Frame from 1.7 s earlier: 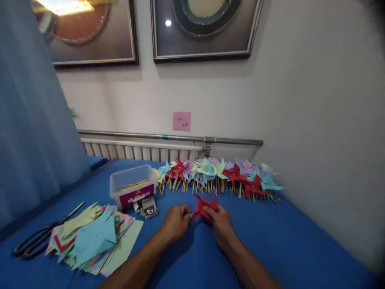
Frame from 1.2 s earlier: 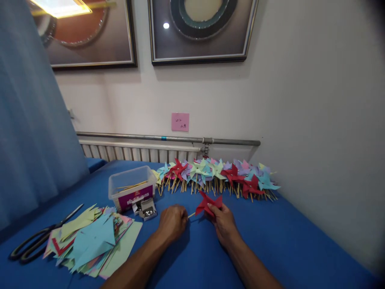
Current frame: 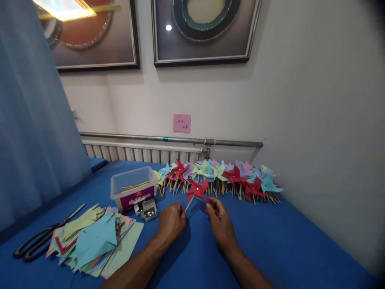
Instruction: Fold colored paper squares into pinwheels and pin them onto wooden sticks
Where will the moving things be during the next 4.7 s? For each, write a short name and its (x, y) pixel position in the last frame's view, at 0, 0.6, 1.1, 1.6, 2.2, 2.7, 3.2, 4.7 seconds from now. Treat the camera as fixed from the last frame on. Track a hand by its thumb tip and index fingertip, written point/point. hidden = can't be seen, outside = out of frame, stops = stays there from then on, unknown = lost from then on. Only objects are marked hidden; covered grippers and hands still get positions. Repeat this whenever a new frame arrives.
red paper pinwheel on a wooden stick: (198, 189) (197, 189) (198, 188) (197, 187) (178, 172) (165, 167) hidden (165, 172)
left hand: (182, 212)/(183, 215) (183, 212)/(183, 215) (184, 213)/(185, 216) (183, 211)/(184, 215) (175, 194)/(176, 198) (171, 184)/(168, 186) unknown
right hand: (206, 203)/(206, 197) (202, 206)/(200, 203) (204, 204)/(204, 199) (195, 212)/(198, 224) (194, 215)/(198, 226) (194, 215)/(197, 226) (193, 215)/(196, 225) (201, 210)/(205, 226)

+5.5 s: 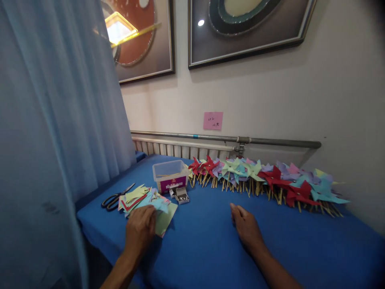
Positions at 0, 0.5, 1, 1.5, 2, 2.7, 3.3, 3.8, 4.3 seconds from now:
light blue pinwheel paper: (153, 203) (228, 202) (227, 204) (228, 206) (227, 207) (230, 208) (228, 206) (226, 208) (226, 210)
left hand: (157, 211)/(160, 211) (223, 192)/(216, 198) (222, 194)/(218, 198) (223, 197)/(217, 199) (220, 196)/(214, 197) (218, 203)/(225, 205) (224, 203)/(221, 203) (226, 203)/(218, 205) (225, 204)/(217, 206)
right hand: (231, 202)/(234, 218) (242, 198)/(224, 199) (228, 200)/(224, 200) (229, 200)/(225, 200) (227, 201)/(223, 202) (232, 199)/(227, 207) (227, 202)/(226, 202) (225, 202)/(222, 203) unknown

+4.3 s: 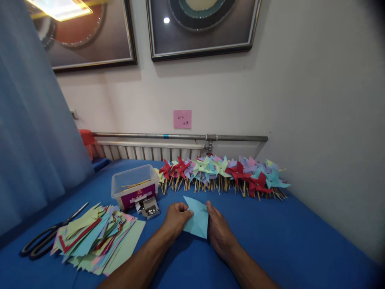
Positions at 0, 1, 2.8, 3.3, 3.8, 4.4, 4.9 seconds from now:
light blue pinwheel paper: (197, 218) (198, 217) (191, 211) (189, 211) (192, 214) (193, 215) (193, 212)

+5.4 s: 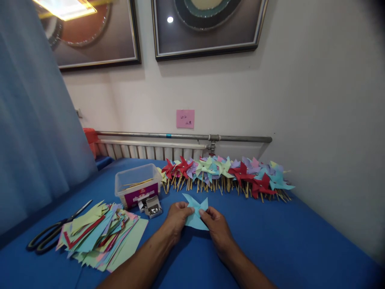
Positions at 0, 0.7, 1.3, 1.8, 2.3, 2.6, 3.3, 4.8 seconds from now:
right hand: (199, 208)/(201, 215) (198, 210)/(196, 207) (197, 212)/(197, 211) (196, 212)/(195, 210) (198, 209)/(195, 207) (198, 209)/(200, 213) (198, 209)/(199, 210) (200, 214)/(199, 221)

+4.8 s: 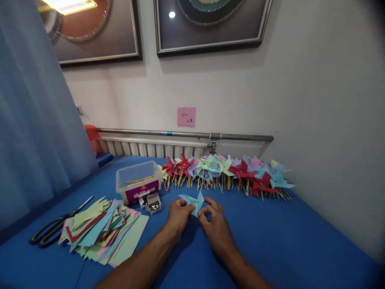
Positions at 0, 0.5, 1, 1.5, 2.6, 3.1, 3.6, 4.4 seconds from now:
light blue pinwheel paper: (195, 203) (196, 204) (200, 211) stops
left hand: (197, 204)/(193, 208) (197, 205)/(195, 208) (202, 210)/(199, 213) (202, 212)/(198, 214) (201, 210)/(198, 214) (200, 211)/(197, 214) (200, 210)/(196, 214) (198, 210)/(199, 213)
right hand: (201, 211)/(200, 218) (200, 207)/(201, 207) (198, 207)/(197, 207) stops

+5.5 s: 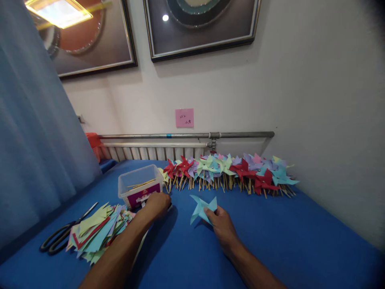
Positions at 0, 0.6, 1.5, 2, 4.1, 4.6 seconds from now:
small metal pin: hidden hidden hidden (186, 218) (197, 212) (196, 213)
left hand: (165, 206)/(166, 207) (164, 207)/(164, 209) (176, 213)/(176, 217) (180, 222)/(184, 226) (194, 213)/(196, 214) (194, 212)/(195, 216)

